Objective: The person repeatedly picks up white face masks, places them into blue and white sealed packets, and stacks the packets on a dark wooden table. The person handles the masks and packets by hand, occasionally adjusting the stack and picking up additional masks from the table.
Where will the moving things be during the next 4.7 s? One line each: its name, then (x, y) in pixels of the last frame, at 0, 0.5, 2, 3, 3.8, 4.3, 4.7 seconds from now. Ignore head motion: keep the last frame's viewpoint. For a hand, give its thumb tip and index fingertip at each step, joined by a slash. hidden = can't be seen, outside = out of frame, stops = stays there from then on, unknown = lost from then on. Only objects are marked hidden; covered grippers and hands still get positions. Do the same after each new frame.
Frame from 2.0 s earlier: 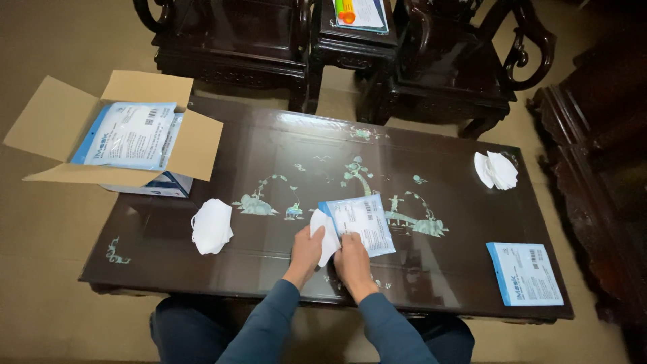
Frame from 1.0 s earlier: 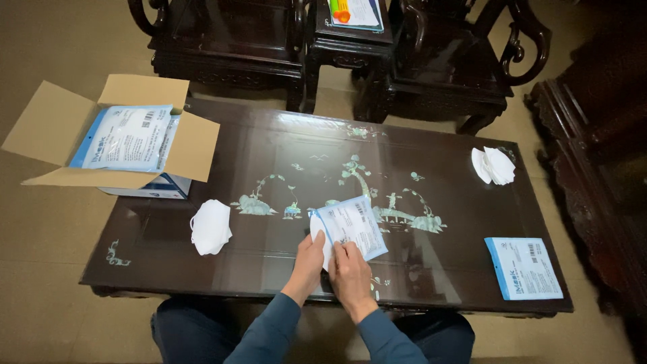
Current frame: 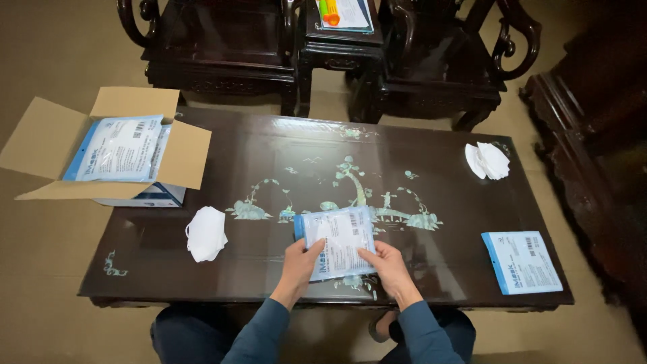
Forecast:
left hand: (324, 246)/(322, 250) (328, 251)/(317, 246) (248, 181)/(255, 188) (313, 345)/(337, 338) (313, 247)/(291, 230) (332, 248)/(331, 238) (323, 243)/(323, 245)
right hand: (357, 250)/(358, 246) (347, 248)/(350, 244) (334, 256)/(337, 238) (333, 256)/(338, 238) (314, 279)/(334, 235) (352, 252)/(347, 242) (345, 257)/(343, 248)

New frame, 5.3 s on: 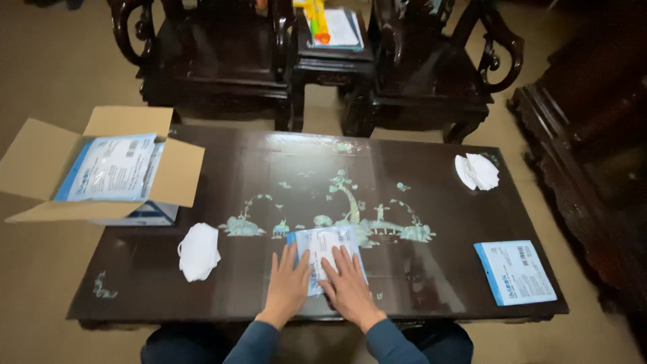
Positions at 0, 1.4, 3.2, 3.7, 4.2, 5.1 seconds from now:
blue and white mask packet: (326, 259) (362, 232) stops
white folded face mask: (199, 251) (199, 245) hidden hidden (320, 249) (309, 250)
left hand: (308, 274)/(306, 261) (226, 243)/(203, 231) unknown
right hand: (321, 281)/(324, 257) (352, 264)/(357, 244) unknown

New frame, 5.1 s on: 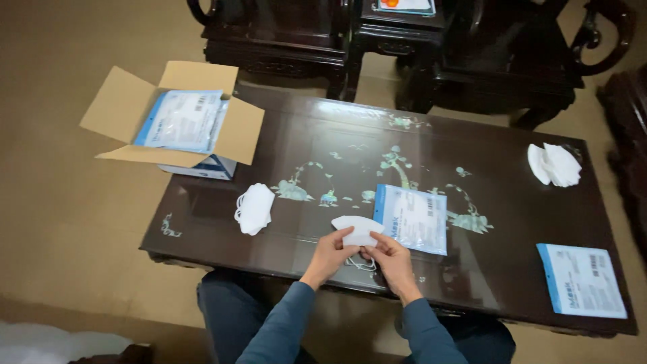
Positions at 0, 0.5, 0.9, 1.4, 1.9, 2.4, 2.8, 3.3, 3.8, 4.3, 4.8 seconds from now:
white folded face mask: (358, 230) (357, 231) (352, 239) (342, 235) (358, 256) (343, 245) (344, 245) (342, 246) (343, 244) (342, 246) (362, 241)
left hand: (357, 248)/(352, 226) (358, 251)/(352, 226) (351, 247)/(347, 243) (336, 234)/(337, 230) (355, 250)/(340, 234) (340, 234)/(344, 238) (340, 235)/(345, 236) (338, 235)/(344, 236) (339, 235)/(342, 234) (339, 236)/(344, 235) (357, 230)/(363, 231)
right hand: (368, 249)/(372, 233) (368, 251)/(372, 235) (364, 247)/(366, 245) (376, 233)/(375, 234) (365, 243)/(359, 247) (376, 221)/(395, 216) (381, 218)/(393, 218) (385, 233)/(387, 226) (384, 225)/(385, 228) (389, 238)/(392, 223) (392, 237)/(393, 242)

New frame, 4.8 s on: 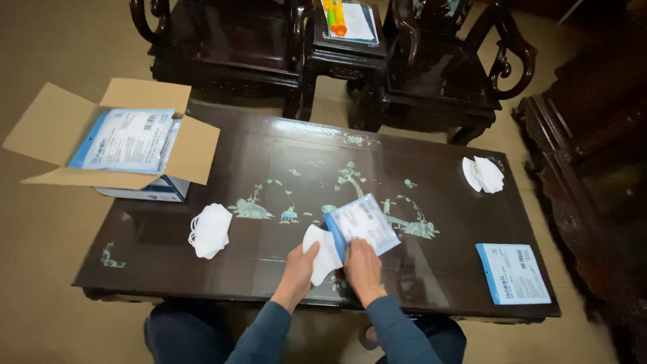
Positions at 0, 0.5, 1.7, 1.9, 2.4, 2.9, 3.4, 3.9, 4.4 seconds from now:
blue and white mask packet: (362, 227) (350, 237) (330, 255) (329, 255) (330, 255) (330, 254) (329, 256) (329, 252) (327, 250)
left hand: (317, 243)/(323, 244) (326, 248)/(335, 251) (324, 249)/(316, 252) (321, 246)/(314, 250) (316, 250)/(310, 252) (315, 245)/(297, 257) (314, 251)/(310, 257) (315, 250)/(306, 259) (316, 244)/(308, 242)
right hand: (350, 248)/(352, 252) (341, 257)/(345, 259) (347, 252)/(349, 252) (344, 251)/(346, 252) (346, 251)/(348, 254) (350, 253)/(345, 250) (344, 256)/(347, 253) (339, 253)/(345, 248) (340, 250)/(365, 234)

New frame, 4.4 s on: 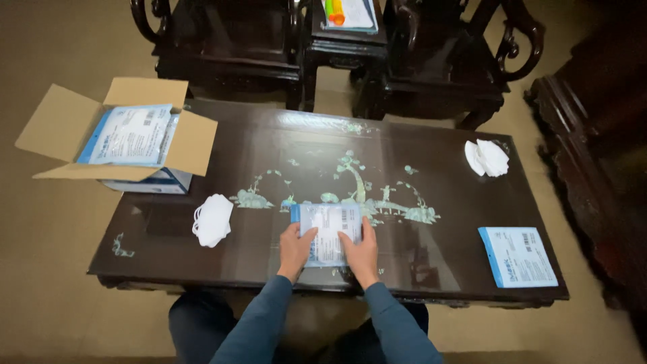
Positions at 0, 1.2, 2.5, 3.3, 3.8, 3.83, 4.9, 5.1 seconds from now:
blue and white mask packet: (328, 235) (332, 231) (336, 225) (351, 207) stops
white folded face mask: (213, 220) (213, 220) (213, 220) (213, 220) (213, 220) (217, 211) (252, 218) (303, 226)
left hand: (317, 229)/(309, 227) (318, 226)/(317, 225) (333, 227)/(317, 220) (312, 235)/(305, 217) (249, 212)/(225, 199) (245, 213)/(221, 200) (232, 214)/(241, 220) (284, 226)/(292, 220)
right hand: (339, 234)/(365, 218) (352, 231)/(364, 219) (342, 232)/(352, 221) (350, 228)/(355, 209) (347, 232)/(352, 215) (346, 232)/(352, 214) (346, 235)/(353, 219) (330, 246)/(326, 238)

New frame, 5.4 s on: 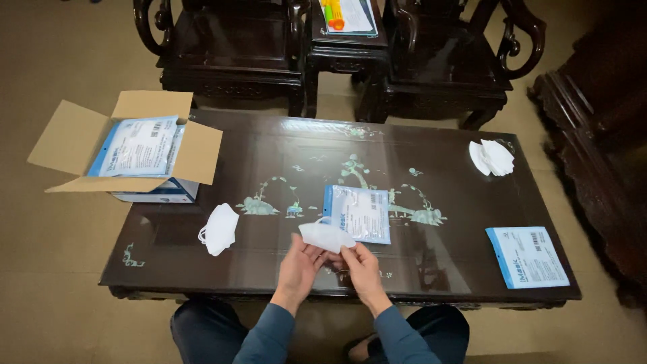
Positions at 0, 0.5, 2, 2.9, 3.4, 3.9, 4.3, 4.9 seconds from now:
blue and white mask packet: (357, 214) (357, 214) (357, 214) (355, 213) (346, 210) (342, 214) (340, 220) (335, 223)
white folded face mask: (327, 237) (330, 240) (329, 244) (297, 246) (305, 230) (296, 234) (307, 237) (303, 240)
left hand: (299, 235)/(316, 227) (319, 247)/(301, 233) (331, 266)/(329, 266) (298, 241)/(303, 247) (304, 226)/(309, 232) (293, 233)/(301, 240) (312, 237)/(311, 243) (308, 243)/(309, 249)
right hand: (343, 247)/(339, 245) (344, 244)/(353, 243) (336, 247)/(345, 262) (328, 224)/(340, 218) (337, 237)/(338, 236) (336, 240)/(341, 242) (332, 247)/(335, 249) (328, 247)/(329, 250)

